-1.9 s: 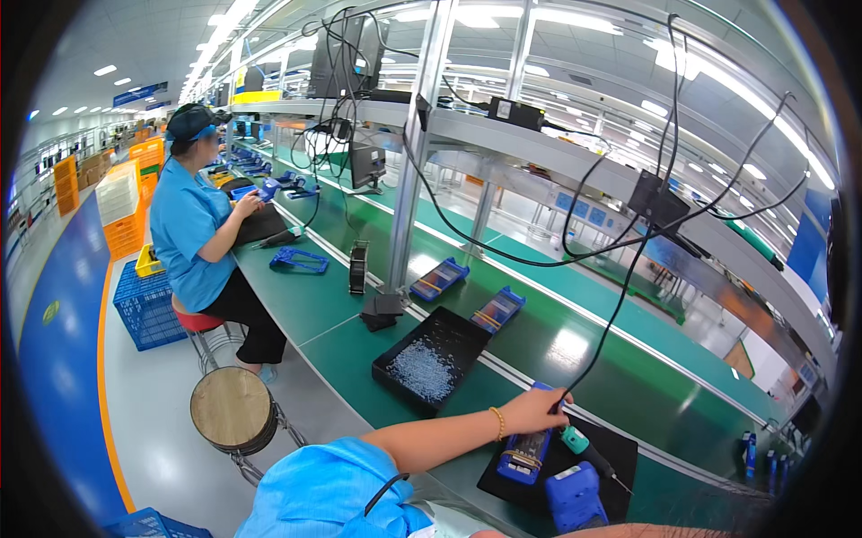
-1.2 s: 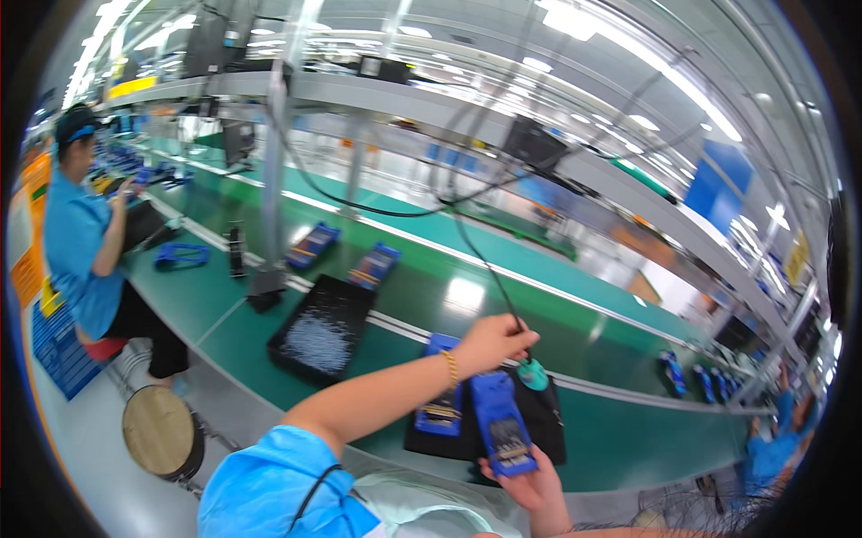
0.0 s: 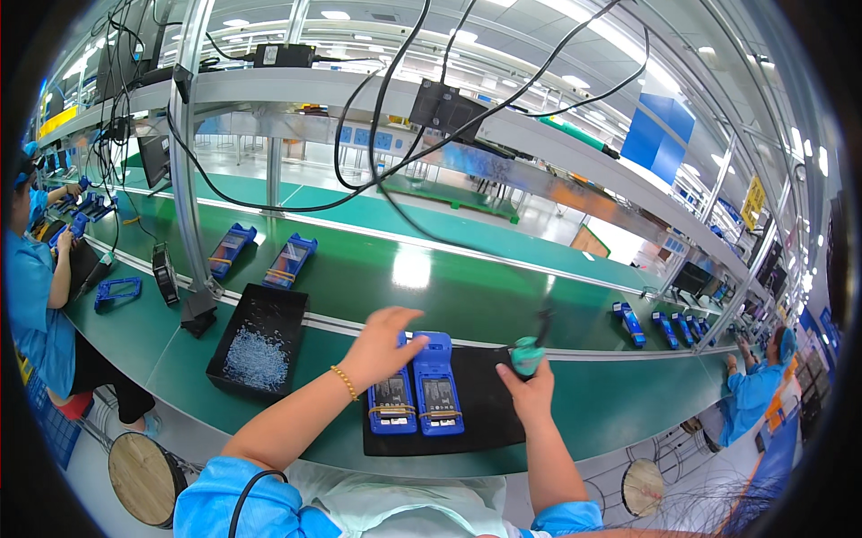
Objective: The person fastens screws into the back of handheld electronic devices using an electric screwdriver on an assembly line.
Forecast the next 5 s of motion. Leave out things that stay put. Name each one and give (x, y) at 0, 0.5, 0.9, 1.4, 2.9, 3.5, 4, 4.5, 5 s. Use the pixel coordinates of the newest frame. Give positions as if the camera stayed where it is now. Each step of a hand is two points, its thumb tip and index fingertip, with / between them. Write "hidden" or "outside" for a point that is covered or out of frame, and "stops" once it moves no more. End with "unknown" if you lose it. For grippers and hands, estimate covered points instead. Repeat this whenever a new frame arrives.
teal and black electric screwdriver: (525, 358) (528, 307) (490, 321) (501, 320) (439, 342) (435, 345) (436, 349) (440, 347) (450, 340)
left hand: (423, 342)/(416, 312) (399, 356)/(385, 322) (391, 362)/(375, 331) (394, 351)/(380, 320) (374, 429)/(361, 411) stops
right hand: (502, 366)/(519, 352) (486, 329)/(495, 299) (453, 350)/(459, 319) (452, 357)/(452, 317) (396, 364)/(406, 338) (387, 363)/(402, 349) (386, 366)/(400, 350) (389, 366)/(405, 346) (401, 361)/(414, 324)

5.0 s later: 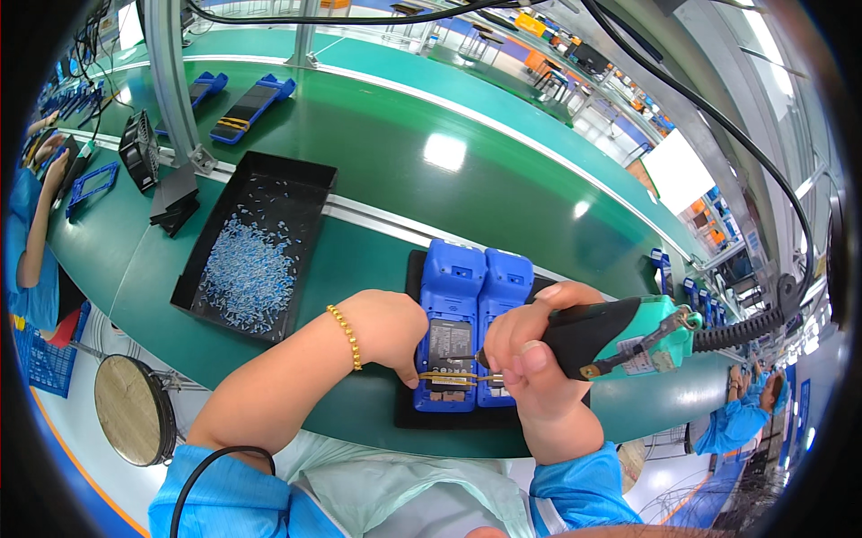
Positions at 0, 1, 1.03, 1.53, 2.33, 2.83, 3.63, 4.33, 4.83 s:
teal and black electric screwdriver: (617, 338) (602, 335) (603, 333) (591, 334) (586, 335) (610, 330) (585, 310) (584, 308) (586, 318)
left hand: (408, 384)/(395, 353) (430, 393)/(459, 355) (430, 391)/(460, 354) (432, 387)/(458, 352) (443, 381)/(460, 350) (444, 379)/(462, 350) (457, 381)/(470, 353) (462, 380)/(471, 352) unknown
right hand: (519, 352)/(548, 279) (518, 342)/(544, 309) (519, 341)/(545, 308) (507, 342)/(536, 316) (510, 339)/(544, 318) (530, 339)/(560, 313) (517, 326)/(547, 295) (519, 318)/(543, 295) (520, 328)/(548, 311)

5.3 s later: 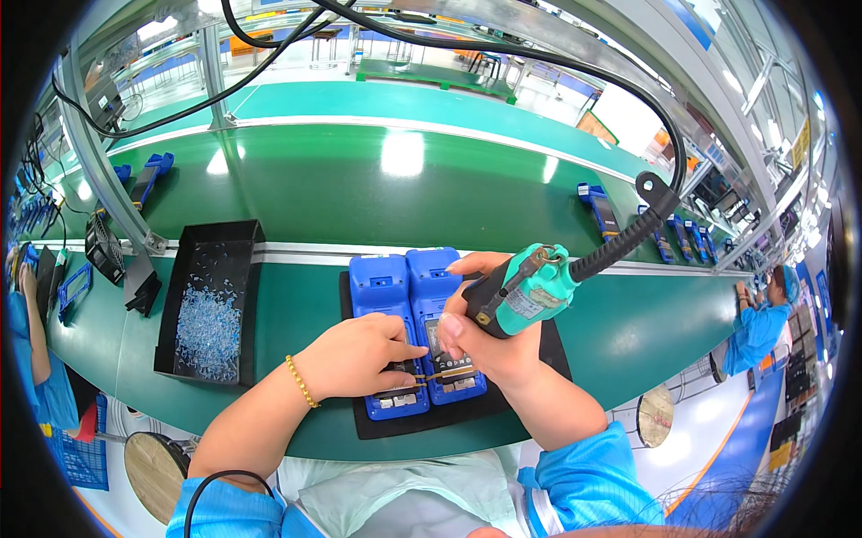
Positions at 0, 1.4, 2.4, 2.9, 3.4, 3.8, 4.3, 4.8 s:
teal and black electric screwdriver: (519, 292) (526, 302) (504, 304) (514, 301) (519, 303) (524, 304) (564, 291) (569, 295)
right hand: (447, 318)/(457, 268) (442, 339)/(454, 298) (441, 327)/(458, 276) (446, 316)/(462, 293) (447, 317)/(462, 297) (448, 319)/(465, 297) (485, 301)/(505, 261) (509, 303)/(522, 276)

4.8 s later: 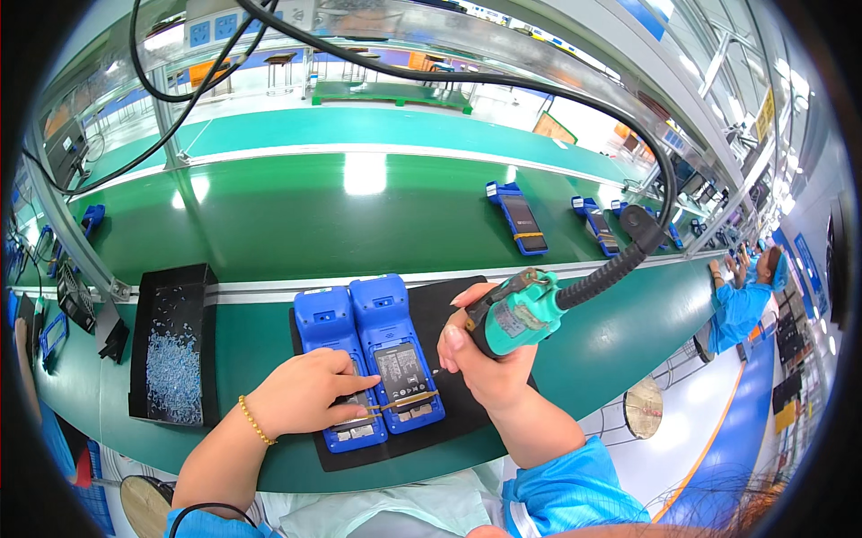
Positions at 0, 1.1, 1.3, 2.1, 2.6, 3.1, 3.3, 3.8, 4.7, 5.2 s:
teal and black electric screwdriver: (513, 315) (499, 329) (494, 327) (503, 332) (546, 334) (541, 322) (536, 302) (501, 290) (494, 298) (502, 304)
right hand: (450, 329)/(460, 300) (437, 342)/(453, 312) (435, 341)/(450, 317) (439, 341)/(455, 321) (463, 342)/(485, 309) (476, 317)/(502, 291) (487, 297)/(512, 275) (472, 291)/(503, 261) (458, 304)/(503, 268) (469, 297)/(483, 291)

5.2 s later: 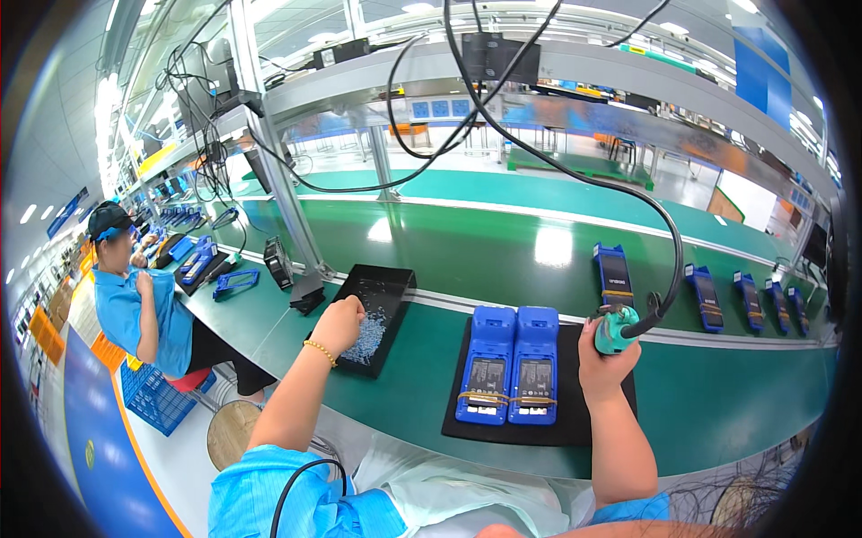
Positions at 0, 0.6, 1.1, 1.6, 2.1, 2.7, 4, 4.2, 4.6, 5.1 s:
teal and black electric screwdriver: (614, 331) (610, 349) (511, 364) (497, 368) (494, 365) (500, 369) (499, 365) (499, 365) (495, 363) (515, 353)
left hand: (360, 315)/(357, 315) (455, 355)/(458, 339) (485, 393)/(500, 353) (482, 413)/(504, 367) (480, 413)/(505, 369) (480, 413)/(505, 370) (481, 413)/(505, 370) (481, 412)/(505, 370) (479, 413)/(503, 372) (489, 398)/(502, 371)
right hand: (591, 322)/(601, 317) (555, 358)/(569, 330) (459, 381)/(478, 350) (455, 392)/(473, 356) (451, 384)/(475, 351) (456, 393)/(473, 356) (452, 386)/(472, 358) (452, 386)/(472, 358) (452, 380)/(475, 354) (470, 371)/(497, 344)

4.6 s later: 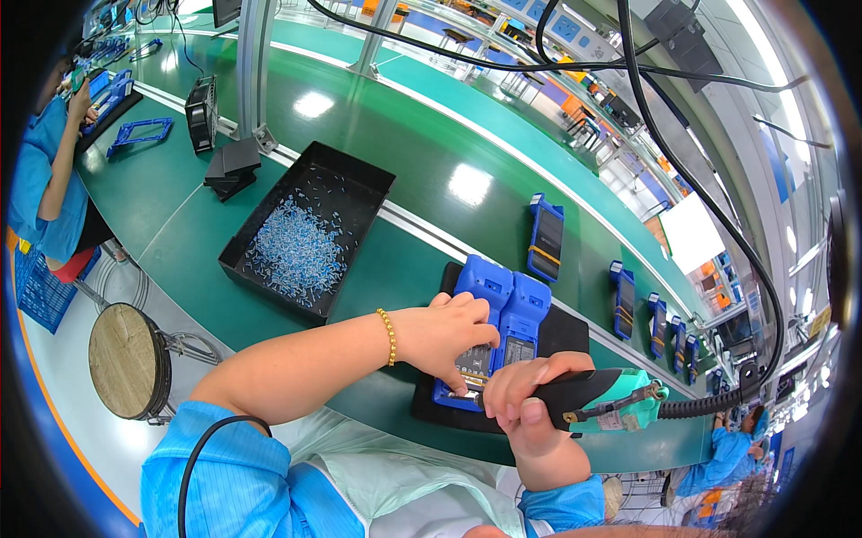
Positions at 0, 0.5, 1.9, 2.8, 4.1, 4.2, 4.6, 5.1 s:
teal and black electric screwdriver: (597, 401) (632, 400) (634, 401) (624, 410) (631, 409) (630, 409) stops
left hand: (456, 393)/(489, 348) (474, 379)/(492, 349) (484, 349)/(501, 353) (486, 364)/(498, 372) stops
right hand: (529, 408)/(550, 371) (572, 409)/(586, 367) (579, 405)/(597, 371) (566, 408)/(583, 382) (579, 410)/(593, 375) (578, 411)/(592, 375) (563, 406)/(592, 373) (567, 407)/(588, 376)

